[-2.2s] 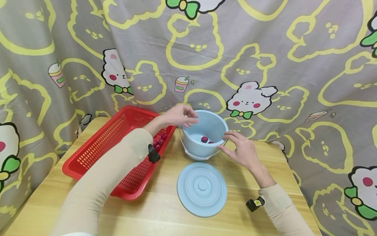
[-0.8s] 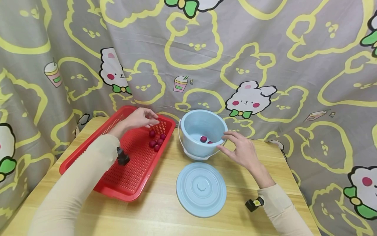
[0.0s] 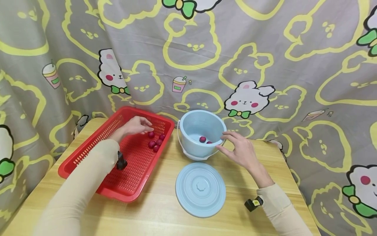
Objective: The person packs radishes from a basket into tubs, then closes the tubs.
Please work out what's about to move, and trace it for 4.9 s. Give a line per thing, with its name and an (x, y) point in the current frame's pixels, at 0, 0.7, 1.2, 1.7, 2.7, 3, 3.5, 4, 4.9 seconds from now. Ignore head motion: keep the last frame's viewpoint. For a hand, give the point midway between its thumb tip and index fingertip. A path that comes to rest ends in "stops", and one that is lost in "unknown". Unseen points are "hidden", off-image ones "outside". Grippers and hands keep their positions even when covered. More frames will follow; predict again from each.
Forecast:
small red radish: (151, 134) (151, 134) (151, 134) (151, 136) (152, 136) (152, 136) (152, 136) (149, 132) (148, 121)
left hand: (151, 129) (148, 130) (150, 132) (150, 132) (152, 134) (152, 135) (151, 134) (148, 132) (147, 121)

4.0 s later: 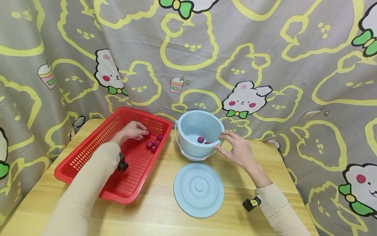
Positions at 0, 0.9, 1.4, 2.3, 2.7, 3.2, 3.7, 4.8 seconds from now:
small red radish: (147, 133) (146, 122) (154, 116) (181, 115) (188, 117) (195, 119) (199, 122) hidden
left hand: (146, 132) (145, 122) (153, 115) (180, 115) (188, 116) (195, 118) (199, 122) (200, 126)

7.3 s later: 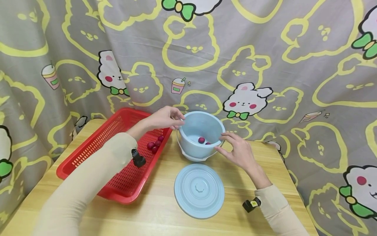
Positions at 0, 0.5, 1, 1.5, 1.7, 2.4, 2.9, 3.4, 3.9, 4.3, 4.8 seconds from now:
left hand: (184, 122) (173, 124) (160, 126) (152, 130) (150, 133) (150, 139) (150, 141) (151, 143) (152, 144) (151, 144) (149, 142)

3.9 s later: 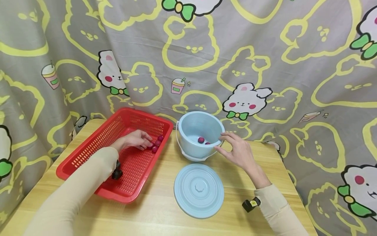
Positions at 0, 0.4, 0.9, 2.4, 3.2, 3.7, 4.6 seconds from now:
small red radish: (150, 146) (150, 146) (150, 143) (157, 127) (173, 120) (183, 119) (198, 121)
left hand: (152, 144) (151, 144) (149, 142) (157, 127) (173, 120) (183, 119) (199, 122)

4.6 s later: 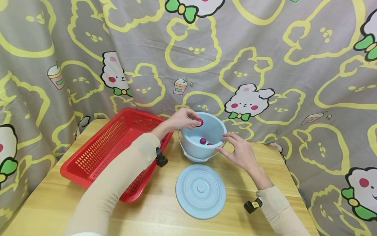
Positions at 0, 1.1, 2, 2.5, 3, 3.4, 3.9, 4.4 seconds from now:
left hand: (201, 123) (204, 127) (203, 127) (196, 123) (183, 119) (172, 120) (164, 126) (158, 133)

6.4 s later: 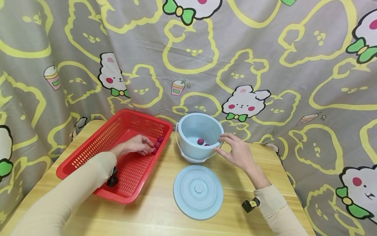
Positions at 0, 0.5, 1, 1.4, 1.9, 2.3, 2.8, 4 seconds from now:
small red radish: (154, 151) (154, 151) (154, 151) (154, 151) (152, 146) (151, 138) (153, 130) (179, 121)
left hand: (153, 149) (154, 150) (155, 151) (155, 150) (151, 145) (151, 138) (153, 129) (178, 121)

